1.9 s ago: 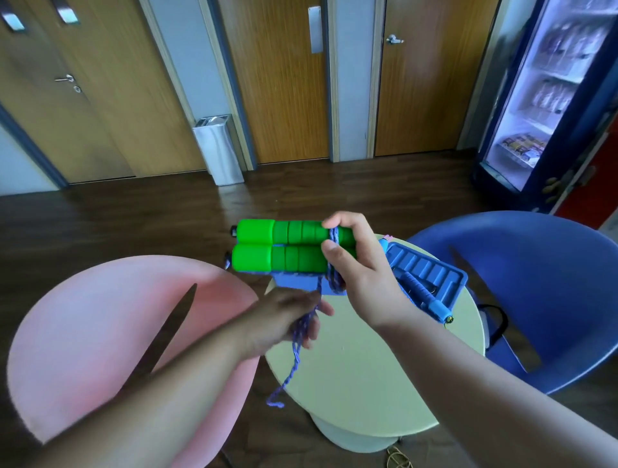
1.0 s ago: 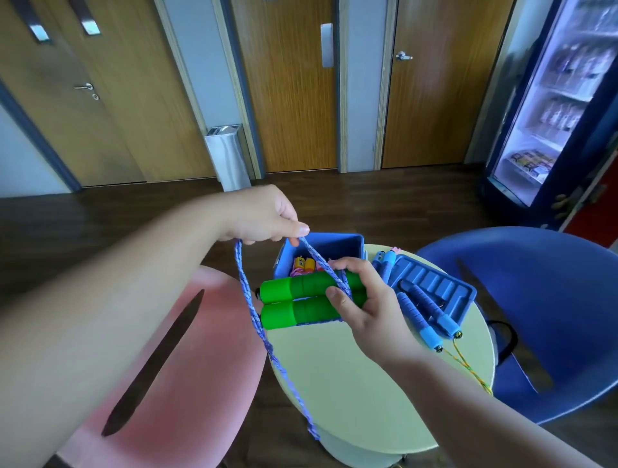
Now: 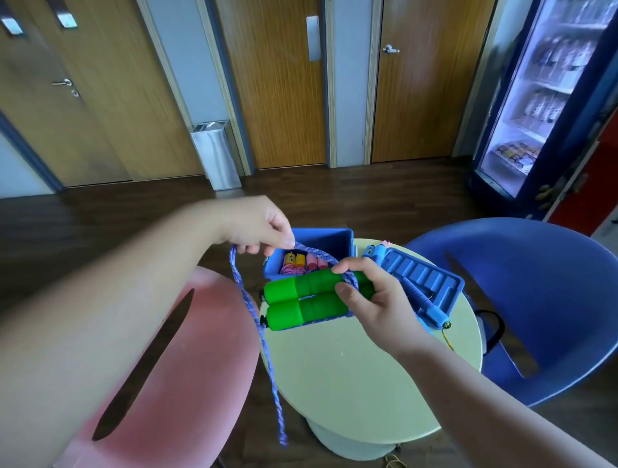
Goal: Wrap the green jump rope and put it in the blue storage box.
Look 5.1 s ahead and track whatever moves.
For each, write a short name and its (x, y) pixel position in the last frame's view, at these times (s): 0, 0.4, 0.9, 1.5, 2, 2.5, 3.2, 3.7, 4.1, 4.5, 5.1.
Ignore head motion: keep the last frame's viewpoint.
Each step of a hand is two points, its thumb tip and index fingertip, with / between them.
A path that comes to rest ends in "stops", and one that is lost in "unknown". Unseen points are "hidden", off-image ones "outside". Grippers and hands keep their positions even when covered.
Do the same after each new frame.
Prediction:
green-handled jump rope with blue cord: (317, 298) (303, 256) (299, 288) (301, 317) (340, 243) (341, 279) (330, 286) (301, 320) (297, 317) (338, 256) (321, 279)
left hand: (293, 243)/(291, 248) (328, 308)/(333, 329) (301, 240)/(299, 262) (328, 243)/(302, 250) (350, 279)/(363, 307) (343, 242)/(347, 272) (285, 228)/(283, 247) (298, 230)/(295, 242) (305, 255)/(303, 270) (359, 312)/(361, 335) (316, 250)/(302, 264)
right hand: (342, 285)/(336, 275) (324, 260)/(329, 239) (307, 287)/(317, 264) (322, 303)/(313, 282) (367, 241)/(371, 230) (325, 295)/(341, 255) (351, 285)/(354, 263) (323, 321)/(319, 282) (330, 312)/(318, 283) (355, 258)/(359, 239) (325, 292)/(340, 256)

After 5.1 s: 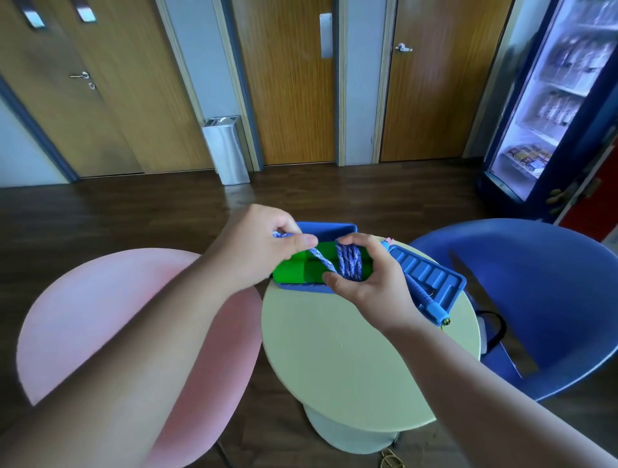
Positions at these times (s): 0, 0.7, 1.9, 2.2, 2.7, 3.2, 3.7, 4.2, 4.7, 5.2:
green-handled jump rope with blue cord: (321, 264) (313, 259) (312, 232) (327, 240) (334, 259) (345, 268) (367, 275) (353, 269) (319, 245) (326, 241)
left hand: (316, 236)/(302, 249) (249, 262)/(255, 259) (337, 276)/(343, 295) (280, 273)/(290, 263) (292, 227)/(299, 251) (309, 247)/(317, 239) (332, 251)/(340, 264) (334, 238)/(347, 242) (308, 211)/(318, 219) (282, 250)/(278, 235)
right hand: (324, 277)/(339, 244) (324, 264)/(338, 239) (321, 230)/(337, 215) (336, 243)/(351, 213) (372, 227)/(365, 236) (376, 240)/(369, 242) (395, 255)/(392, 252) (356, 294)/(353, 255) (313, 264)/(319, 234) (317, 240)/(329, 227)

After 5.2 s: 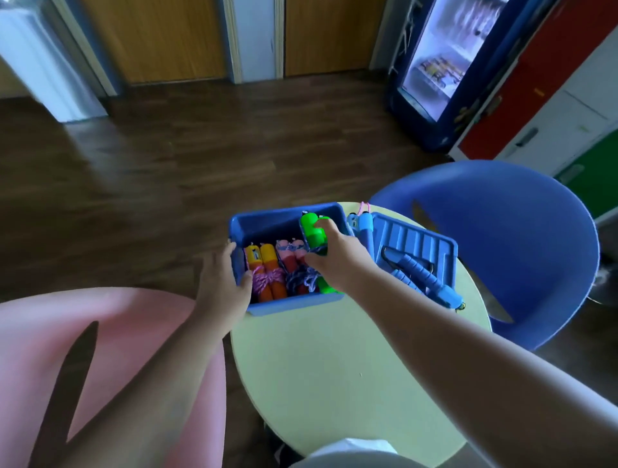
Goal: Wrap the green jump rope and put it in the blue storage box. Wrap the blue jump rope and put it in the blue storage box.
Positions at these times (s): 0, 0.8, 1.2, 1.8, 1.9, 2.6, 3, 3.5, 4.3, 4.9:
green-handled jump rope with blue cord: (319, 246) (313, 247) (316, 262) (318, 264) (317, 263) (333, 268) stops
blue-handled jump rope with yellow cord: (423, 280) (423, 280) (423, 280) (423, 280) (423, 280) (423, 280) (425, 290) (432, 297) (443, 360) (318, 463)
left hand: (248, 272)/(232, 246) (238, 281)/(229, 250) (237, 277)/(229, 247) (237, 278)/(231, 247) (238, 279)/(231, 248) (366, 338)/(368, 312) (431, 319)/(428, 299) (451, 319)/(447, 302) (468, 418)/(474, 398) outside
right hand: (309, 252)/(317, 222) (316, 267)/(315, 257) (325, 274)/(324, 267) (327, 272)/(322, 265) (329, 277)/(320, 270) (420, 302)/(416, 292) (456, 302)/(443, 287) (462, 316)/(447, 301) (483, 430)/(483, 397) outside

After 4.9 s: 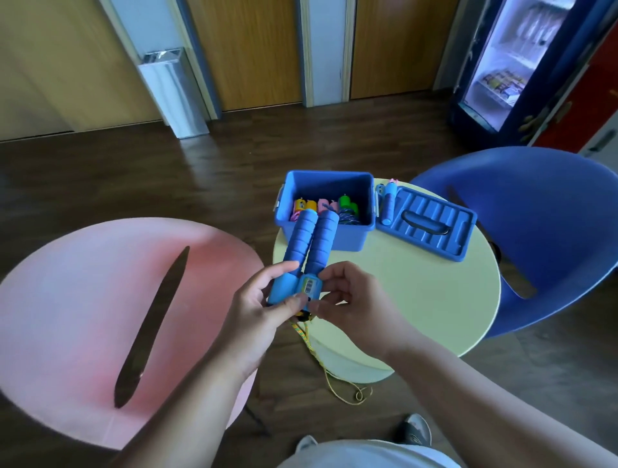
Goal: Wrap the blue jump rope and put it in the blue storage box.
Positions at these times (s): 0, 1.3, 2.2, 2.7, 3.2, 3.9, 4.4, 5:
blue-handled jump rope with yellow cord: (305, 259) (382, 240) (374, 259) (350, 227) (341, 188) (333, 240) (341, 205) (357, 257)
left hand: (307, 295)/(299, 262) (366, 212)/(363, 217) (353, 238)/(348, 238) (307, 196)/(318, 203) (338, 260)/(353, 258) (367, 270)/(392, 282) (383, 268)/(397, 293) (383, 227)/(393, 211)
right hand: (309, 305)/(321, 282) (439, 226)/(430, 218) (428, 238)/(421, 238) (398, 218)/(409, 210) (382, 181)/(397, 179) (359, 216)/(366, 223) (380, 196)/(394, 201) (381, 234)/(389, 232)

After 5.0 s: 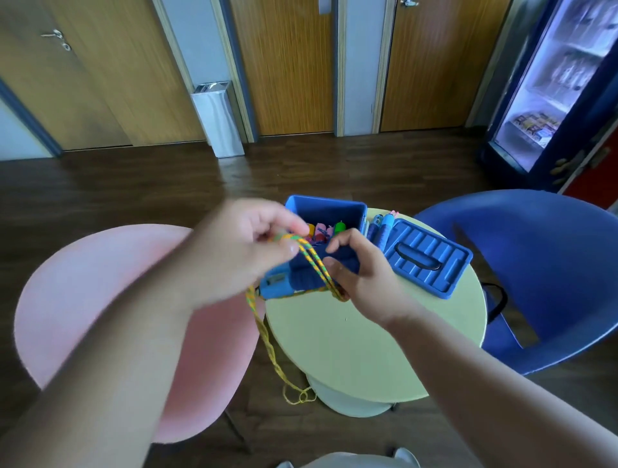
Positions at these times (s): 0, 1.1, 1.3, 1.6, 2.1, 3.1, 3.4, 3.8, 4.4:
blue-handled jump rope with yellow cord: (304, 276) (316, 230) (328, 207) (325, 246) (309, 247) (314, 259) (329, 214) (328, 246) (314, 255)
left hand: (300, 250)/(309, 237) (327, 247)/(328, 268) (355, 290)/(354, 313) (338, 208)/(335, 231) (339, 183)/(332, 210) (317, 219)/(321, 222) (361, 283)/(371, 306) (324, 178)/(322, 205) (353, 171)/(334, 187)
right hand: (323, 258)/(330, 256) (347, 210)/(354, 210) (354, 197)/(357, 195) (338, 233)/(335, 230) (319, 243)/(335, 230) (335, 246)/(340, 239) (348, 203)/(355, 197) (346, 236)/(349, 232) (329, 249)/(335, 215)

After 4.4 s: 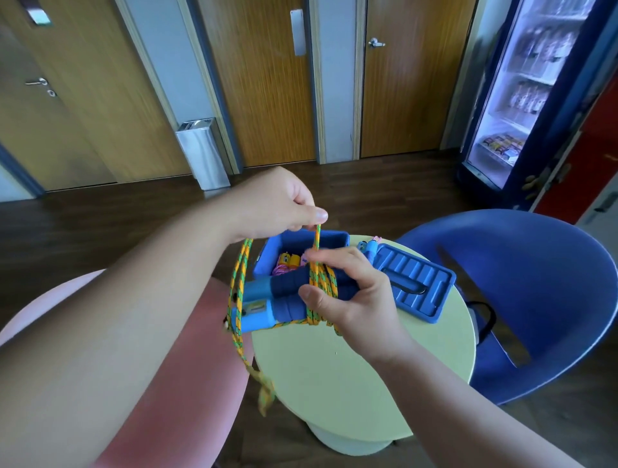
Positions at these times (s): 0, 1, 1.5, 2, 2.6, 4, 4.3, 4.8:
blue-handled jump rope with yellow cord: (292, 297) (341, 292) (336, 304) (344, 303) (345, 253) (329, 314) (343, 309) (347, 263)
left hand: (325, 211)/(308, 227) (294, 230)/(296, 242) unknown
right hand: (305, 290)/(309, 256) (356, 282)/(360, 270) (346, 293)/(343, 280) (357, 290)/(357, 276) (368, 242)/(377, 235) (338, 305)/(341, 290) (357, 298)/(359, 287) (373, 253)/(377, 241)

